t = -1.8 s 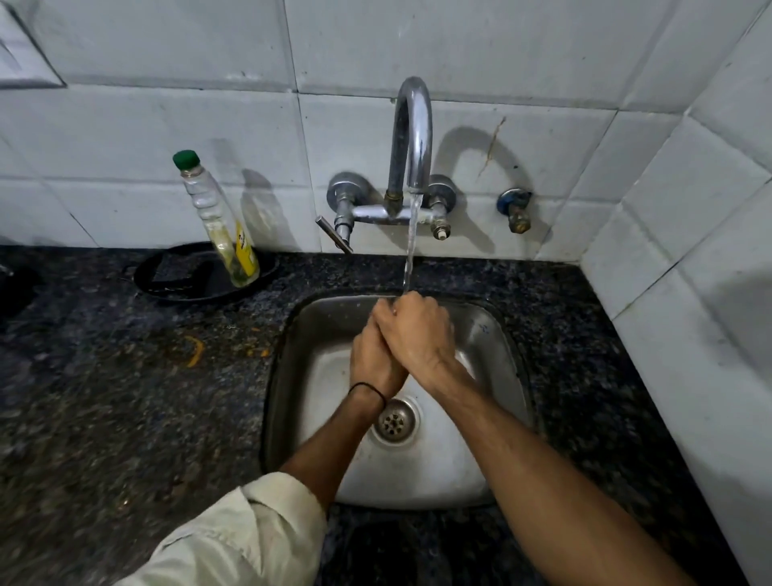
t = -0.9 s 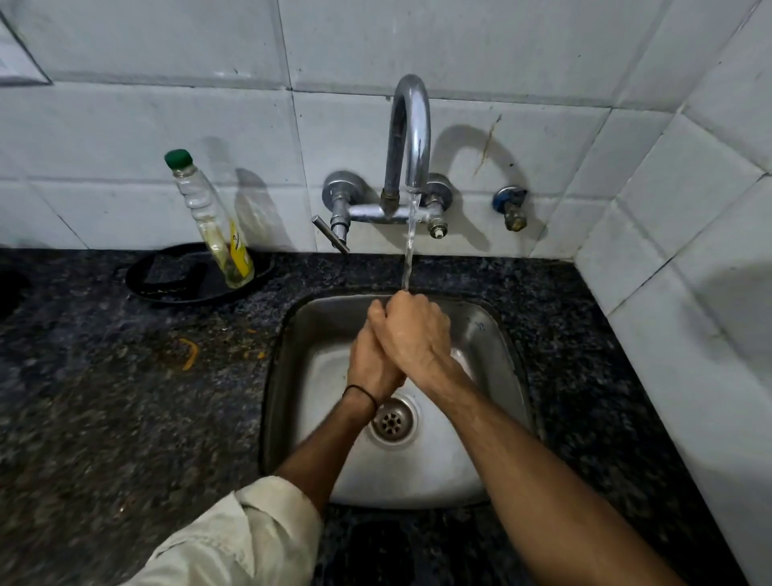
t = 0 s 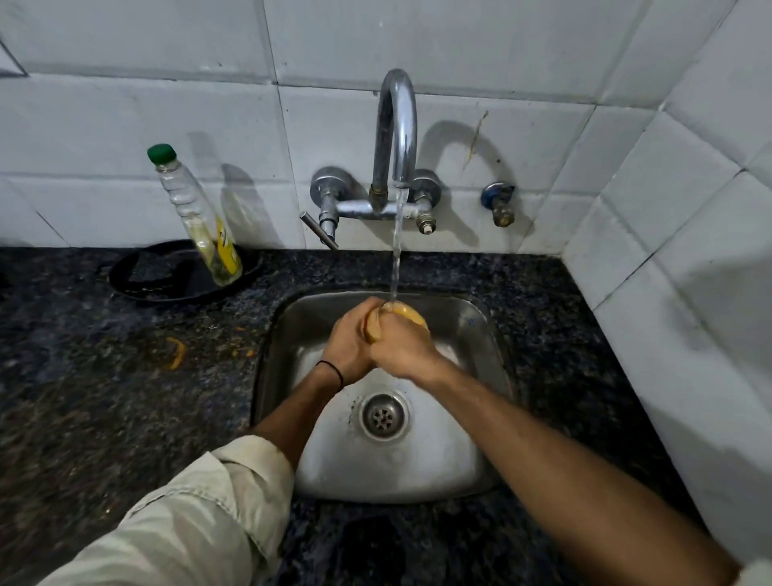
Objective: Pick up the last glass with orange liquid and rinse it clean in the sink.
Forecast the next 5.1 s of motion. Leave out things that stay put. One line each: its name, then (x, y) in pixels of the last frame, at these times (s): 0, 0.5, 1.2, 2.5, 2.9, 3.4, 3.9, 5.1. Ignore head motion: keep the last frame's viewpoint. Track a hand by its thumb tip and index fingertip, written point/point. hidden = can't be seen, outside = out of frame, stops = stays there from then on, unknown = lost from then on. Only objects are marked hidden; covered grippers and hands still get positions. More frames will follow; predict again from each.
clear drinking glass: (396, 320) (395, 331) (365, 405) hidden hidden (390, 294) (396, 301) (380, 356)
left hand: (398, 335)/(394, 316) (393, 367)/(389, 320) (391, 409)/(387, 395) (403, 310)/(394, 306) (396, 305)/(389, 305) (378, 305)/(381, 312) (385, 314)/(392, 310) (378, 380)/(373, 339)
right hand: (374, 342)/(367, 337) (385, 367)/(371, 356) (362, 354)/(368, 378) (361, 276)/(377, 308) (357, 273)/(374, 304) (357, 301)/(363, 317) (371, 327)/(362, 322) (380, 329)/(377, 340)

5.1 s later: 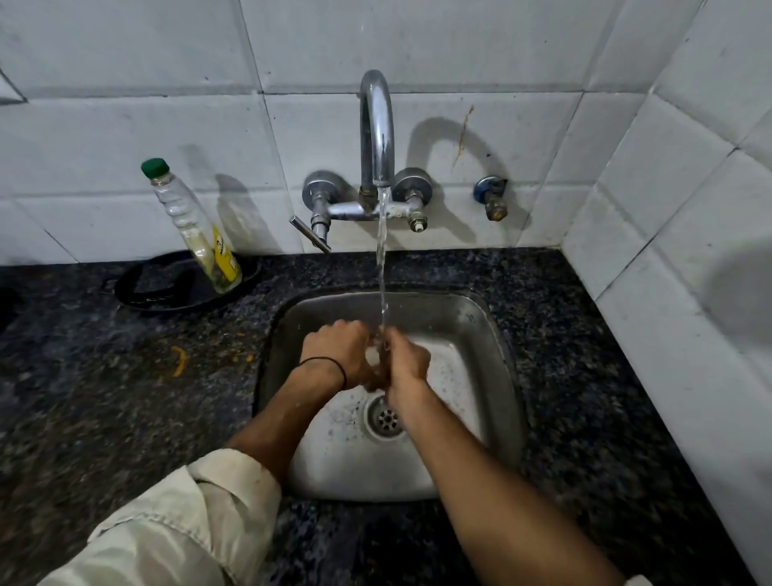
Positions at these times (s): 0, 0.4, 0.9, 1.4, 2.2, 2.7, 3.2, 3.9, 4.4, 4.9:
clear drinking glass: (375, 355) (363, 388) hidden hidden (378, 350) (387, 294) (380, 318) (375, 326) (359, 385) (365, 385)
left hand: (375, 379)/(368, 339) (365, 415)/(352, 377) (391, 351)/(389, 338) (389, 313)/(381, 311) (396, 308)/(391, 299) (380, 305)/(379, 309) (380, 346)/(385, 306) (375, 365)/(374, 322) (380, 386)/(361, 368) (393, 393)/(392, 367)
right hand: (375, 328)/(372, 339) (353, 367)/(349, 381) (357, 315)/(367, 341) (357, 288)/(366, 323) (360, 265)/(373, 304) (344, 285)/(354, 316) (371, 346)/(358, 330) (354, 341)/(353, 347) (372, 363)/(358, 373) (345, 340)/(359, 363)

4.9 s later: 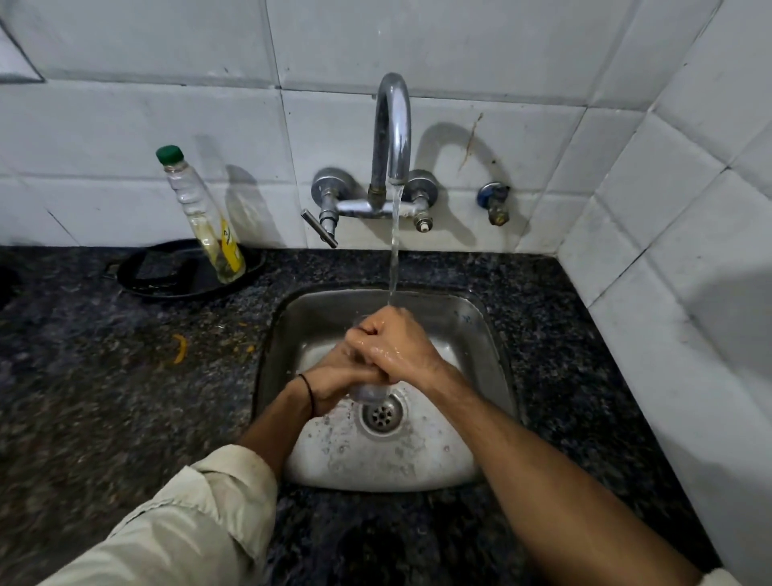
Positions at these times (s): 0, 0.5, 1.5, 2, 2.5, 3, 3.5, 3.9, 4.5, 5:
clear drinking glass: (368, 377) (379, 346) hidden hidden (383, 319) (393, 318) (377, 355) (359, 379) (373, 370) (386, 361)
left hand: (394, 386)/(394, 361) (406, 332)/(402, 318) (404, 313)/(389, 298) (383, 308)/(381, 309) (399, 346)/(396, 315) (394, 354)/(390, 315) (398, 358)/(390, 325) (374, 384)/(363, 355) (390, 344)/(382, 337) (400, 308)/(388, 305)
right hand: (350, 332)/(363, 355) (361, 285)/(379, 316) (364, 269)/(372, 301) (345, 277)/(359, 315) (384, 347)/(373, 345) (390, 354)/(379, 353) (385, 350)/(366, 348) (377, 357)/(371, 368) (355, 309)/(368, 338) (360, 282)/(372, 313)

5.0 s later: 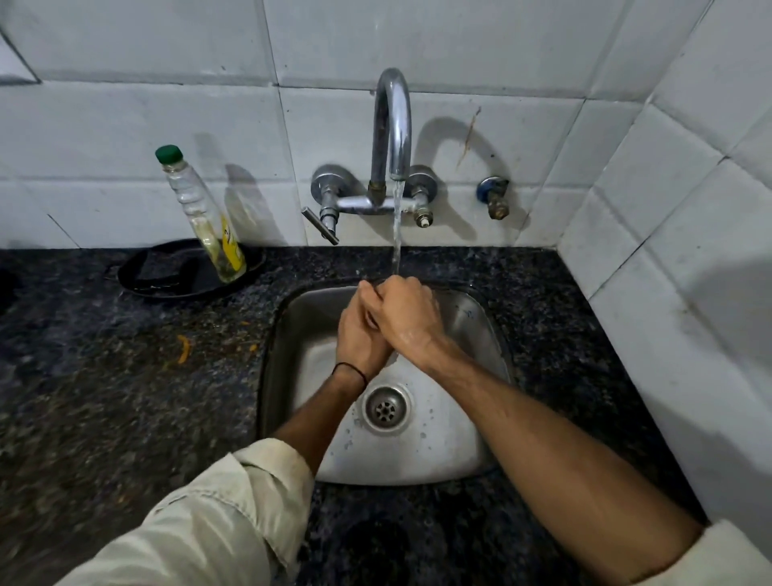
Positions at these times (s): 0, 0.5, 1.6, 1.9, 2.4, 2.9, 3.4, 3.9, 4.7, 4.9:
clear drinking glass: (390, 356) hidden (398, 311) (384, 346) (359, 405) (367, 367) (376, 329) (385, 289) (383, 305) (384, 316)
left hand: (403, 303)/(391, 301) (402, 308)/(394, 302) (376, 313)/(379, 312) (388, 343)/(377, 322) (387, 408)/(378, 387) (397, 314)/(397, 316) (410, 304)/(398, 293) (381, 302)/(376, 299) (401, 333)/(393, 297) (393, 320)/(397, 308)
right hand: (362, 278)/(375, 309) (360, 269)/(383, 304) (361, 294)/(355, 312) (383, 330)/(368, 335) (376, 357)/(373, 375) (362, 283)/(380, 310) (368, 264)/(381, 295) (366, 312)/(355, 318) (400, 333)/(386, 338) (358, 304)/(356, 313)

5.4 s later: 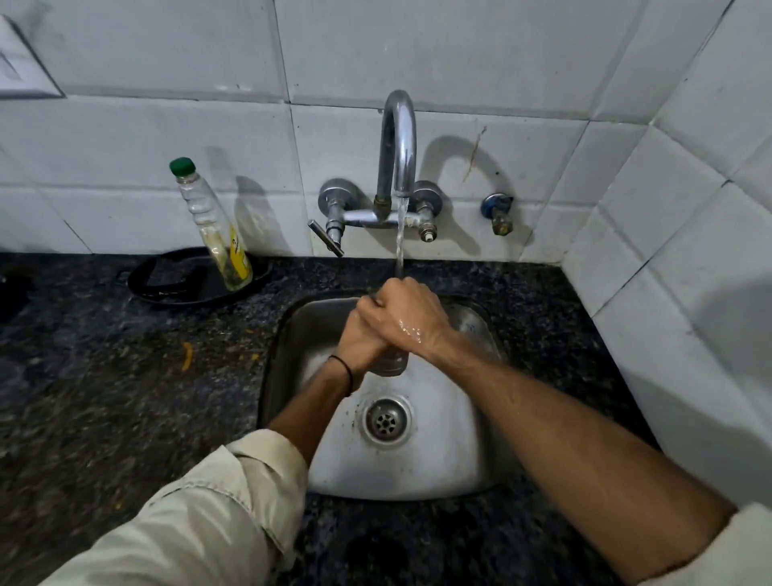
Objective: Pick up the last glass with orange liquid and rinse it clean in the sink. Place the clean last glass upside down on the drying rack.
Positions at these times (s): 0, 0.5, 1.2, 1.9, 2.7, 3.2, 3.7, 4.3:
clear drinking glass: (387, 356) (386, 304) (385, 317) (357, 331) (377, 365) (310, 358) (50, 301) outside
left hand: (404, 320)/(399, 316) (402, 320)/(392, 308) (343, 240)/(339, 243) (342, 252)/(326, 212) (399, 378)/(381, 328) (308, 360)/(289, 314) outside outside
right hand: (361, 291)/(382, 320) (373, 321)/(388, 331) (360, 287)/(384, 306) (389, 292)/(387, 318) (398, 387)/(393, 371) (286, 383)/(310, 345) (19, 332)/(73, 320) outside

